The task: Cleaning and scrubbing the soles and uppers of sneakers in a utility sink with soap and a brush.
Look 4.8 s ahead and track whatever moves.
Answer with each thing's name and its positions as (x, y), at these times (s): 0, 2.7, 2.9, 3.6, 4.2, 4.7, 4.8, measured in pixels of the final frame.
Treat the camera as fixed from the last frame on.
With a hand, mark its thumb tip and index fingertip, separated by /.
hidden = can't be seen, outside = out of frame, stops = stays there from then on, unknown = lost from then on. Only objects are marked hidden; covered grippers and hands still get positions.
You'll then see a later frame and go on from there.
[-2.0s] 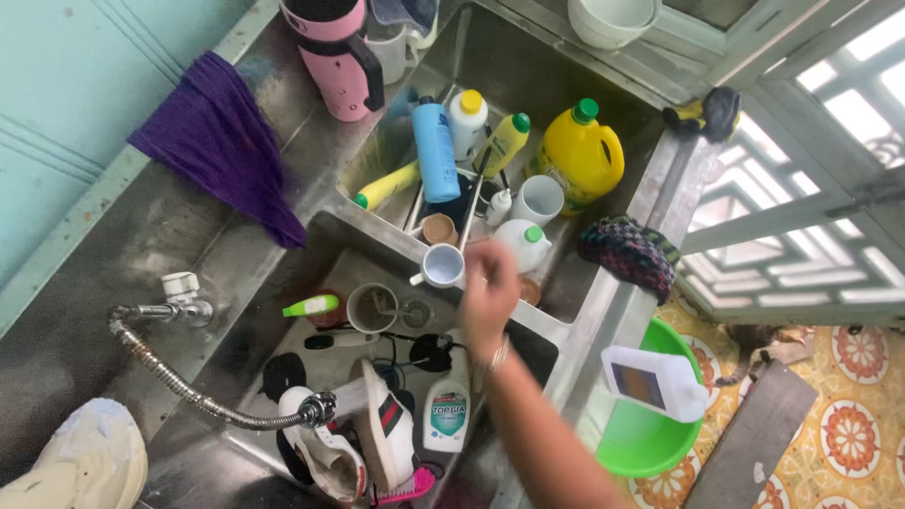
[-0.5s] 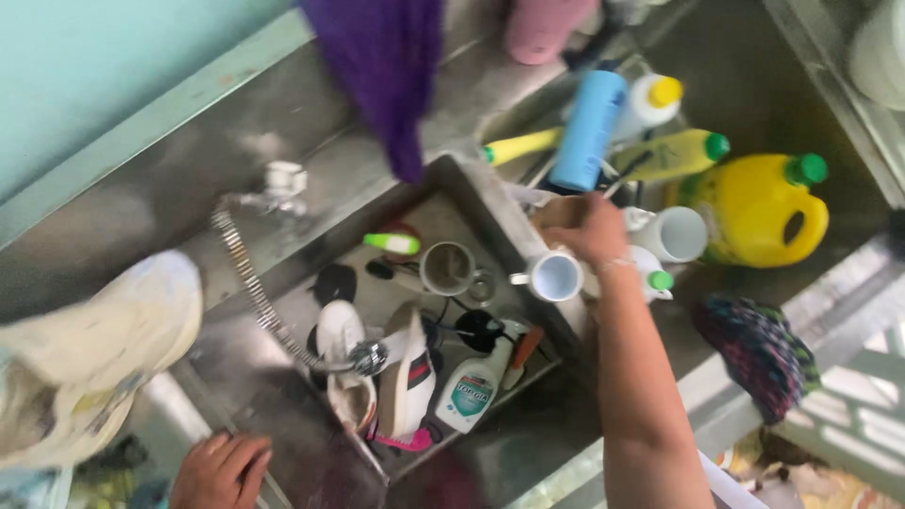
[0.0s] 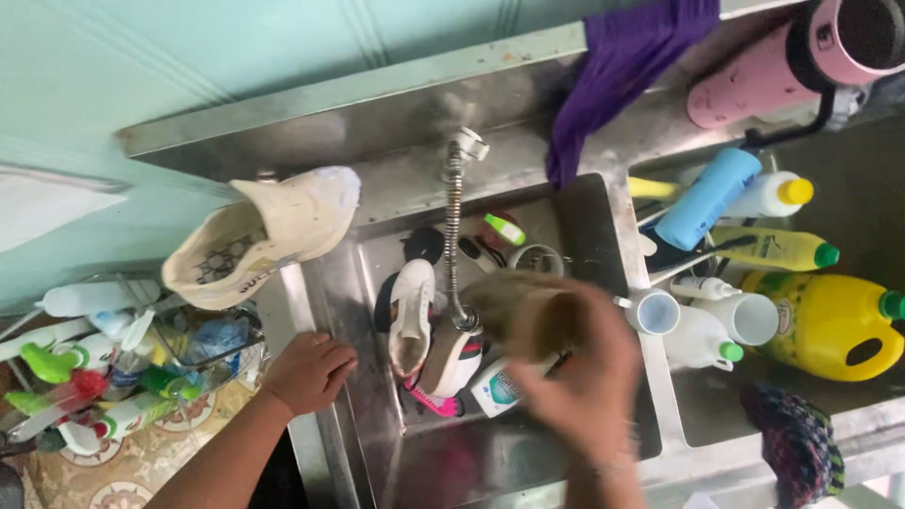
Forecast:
brown ceramic oil burner: (526, 317) (353, 191) (353, 191) (353, 191) hidden hidden hidden
white measuring cup with spout: hidden (887, 200) (833, 271) (383, 498) outside outside outside
right hand: (514, 346)/(554, 282) (838, 200)/outside (781, 278)/(889, 280) (355, 503)/(404, 486) outside outside outside

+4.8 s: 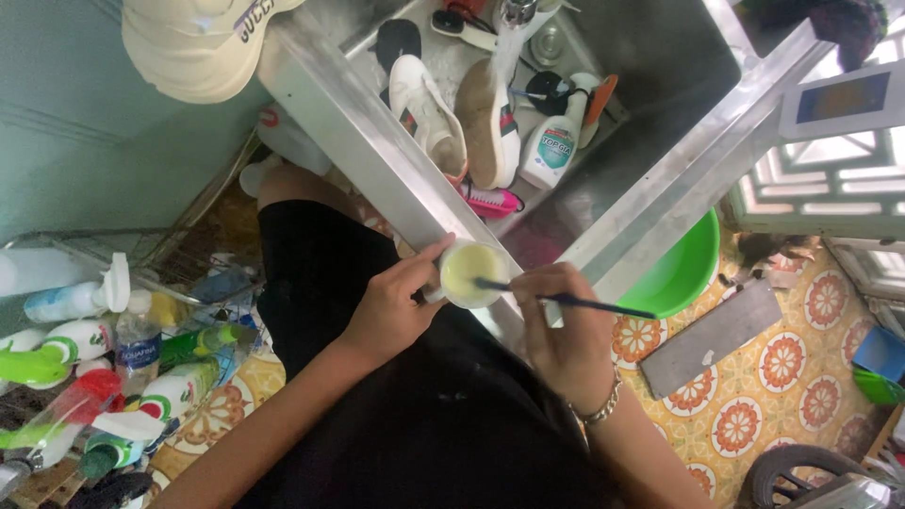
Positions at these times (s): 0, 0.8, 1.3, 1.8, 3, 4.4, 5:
white measuring cup with spout: (472, 274) (471, 278) (467, 279) (471, 278) (472, 272) outside outside
long dark blue paintbrush: (564, 300) (557, 298) (548, 300) (561, 295) (575, 321) outside outside
left hand: (453, 294)/(432, 287) (456, 298)/(433, 289) (454, 297)/(433, 289) (455, 298)/(433, 294) (448, 319)/(453, 302) (412, 68)/(389, 93) (414, 72)/(393, 96)
right hand: (519, 290)/(524, 283) (518, 289)/(518, 283) (514, 290)/(515, 284) (521, 283)/(525, 281) (447, 311)/(518, 280) outside outside

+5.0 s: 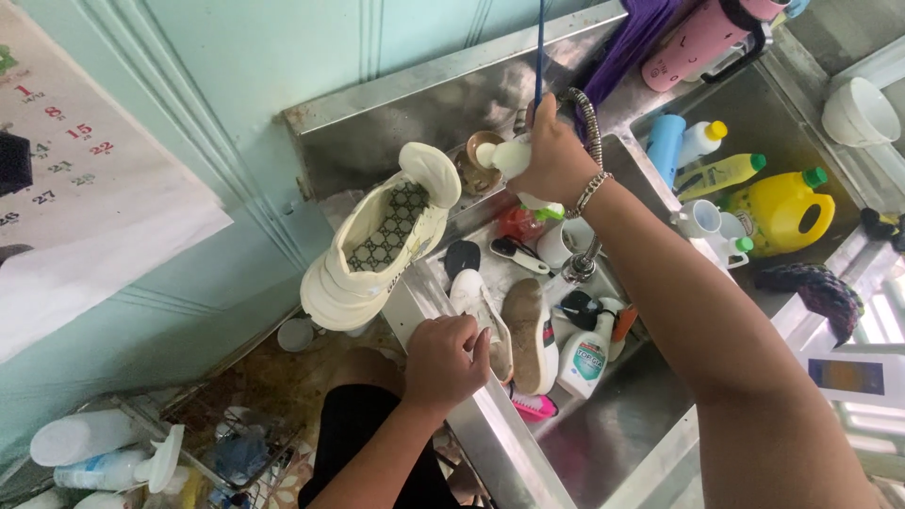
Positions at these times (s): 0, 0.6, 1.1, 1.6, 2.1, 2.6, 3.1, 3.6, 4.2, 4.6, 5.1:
white measuring cup with spout: (515, 156) (515, 155) (527, 145) (685, 105) (620, 103) (619, 114) stops
long dark blue paintbrush: (540, 57) (523, 62) (560, 111) (816, 104) (653, 103) (639, 96) (626, 89) (612, 82) stops
white striped sneaker with brown sole: (530, 336) (530, 336) (530, 336) (530, 336) (530, 336) (530, 336) (524, 336) (556, 334) (561, 333) (561, 332) (521, 393)
left hand: (486, 331)/(468, 348) (485, 329)/(466, 345) (482, 328)/(464, 346) (479, 329)/(462, 343) (472, 333)/(458, 350) (473, 326)/(457, 348) (466, 330)/(451, 351) (481, 340)/(472, 330) (500, 167)/(520, 135) (514, 182)/(521, 140) (528, 198)/(539, 172)
right hand: (509, 185)/(541, 105) (512, 186)/(534, 117) (498, 168)/(560, 112) (664, 112)/(756, 87) (602, 101)/(666, 88) (599, 183)/(615, 169) (508, 321)/(544, 294) (541, 331)/(555, 295) (545, 324)/(558, 296) (543, 323)/(572, 297) (508, 356)/(522, 330)

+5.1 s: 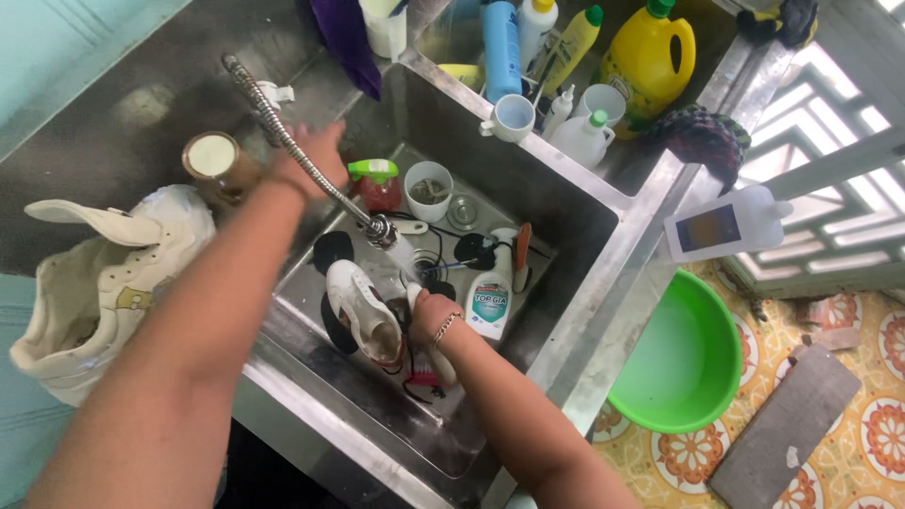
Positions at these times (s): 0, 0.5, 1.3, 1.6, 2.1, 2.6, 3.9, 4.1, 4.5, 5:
white striped sneaker with brown sole: (437, 353) (436, 339) (436, 339) (436, 339) (437, 339) hidden (430, 278) stops
translucent white plastic cup: (427, 189) (425, 185) (406, 248) (402, 250) (392, 253) (396, 257) (433, 394) (443, 405) (430, 398) (430, 398)
white faucet knob: (274, 95) (274, 95) hidden hidden hidden hidden (273, 96) (261, 82) stops
left hand: (333, 162)/(340, 127) (291, 348)/(284, 352) (286, 333)/(279, 347) (340, 353)/(327, 355) (438, 390)/(433, 376) (409, 363)/(403, 350) (324, 185)/(321, 131) (350, 297)/(344, 268) (309, 344)/(300, 330) (301, 356)/(294, 347)
right hand: (418, 321)/(430, 288) (405, 233)/(414, 204) (424, 273)/(417, 269) (417, 276)/(414, 276) (419, 282)/(406, 278) (418, 286)/(411, 282) (458, 416)/(455, 402) (439, 385)/(437, 378) (448, 355)/(429, 341) (446, 354)/(440, 343)

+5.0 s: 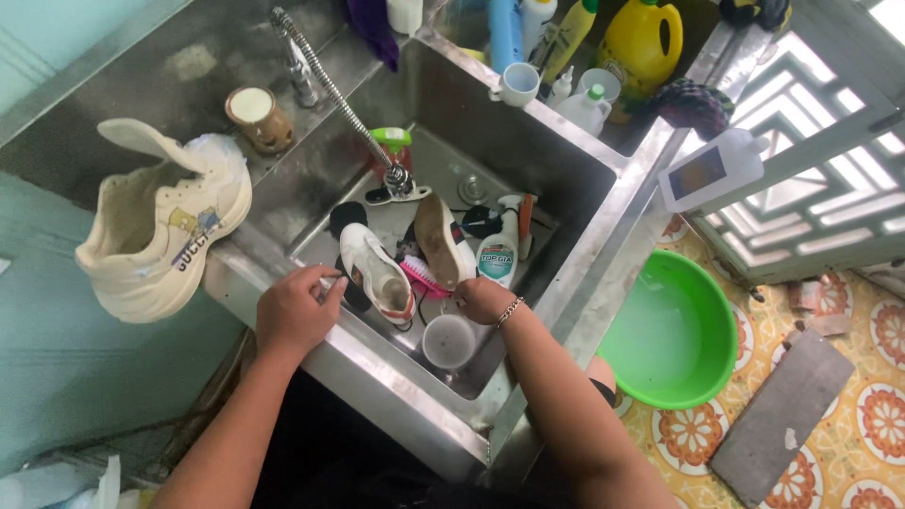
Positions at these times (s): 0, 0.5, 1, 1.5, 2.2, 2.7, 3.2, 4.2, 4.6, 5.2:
white cylindrical plastic bottle: (537, 20) (537, 20) (537, 20) (537, 20) (537, 20) (537, 20) (537, 20) (537, 20) (532, 39) (558, 126)
yellow bottle cap: outside outside outside outside outside outside outside outside (541, 28) (578, 113)
right hand: (462, 309)/(457, 301) (459, 308)/(455, 297) (459, 304)/(458, 299) (456, 293)/(458, 288) (462, 307)/(464, 308) (458, 327)/(464, 313) (459, 291)/(461, 287) (550, 35)/(565, 2) (521, 60)/(542, 13) unknown

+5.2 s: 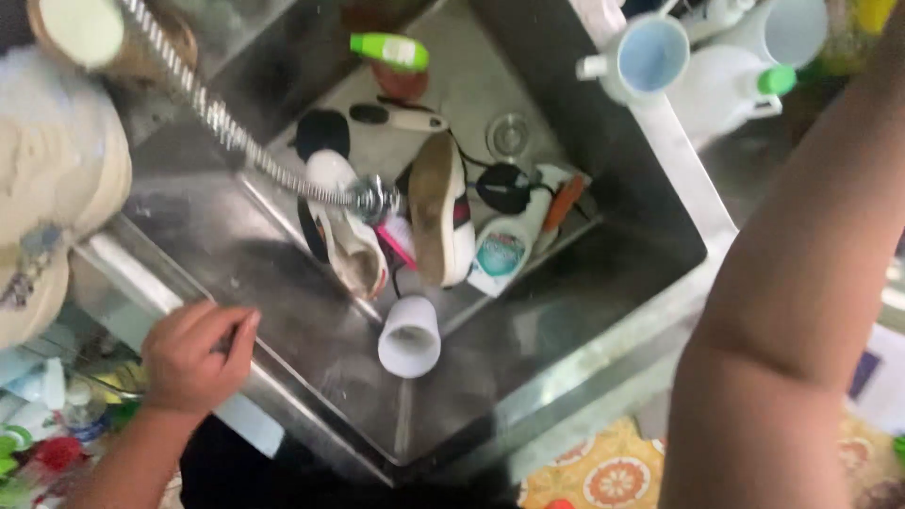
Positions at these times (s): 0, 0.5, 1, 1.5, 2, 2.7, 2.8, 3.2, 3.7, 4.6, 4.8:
white cylindrical plastic bottle: (676, 146) outside outside outside outside outside outside outside outside outside outside
yellow bottle cap: (734, 146) outside outside outside outside outside outside outside outside outside outside
left hand: (254, 315)/(248, 314) (283, 446)/(288, 436) outside outside outside outside outside outside outside outside outside

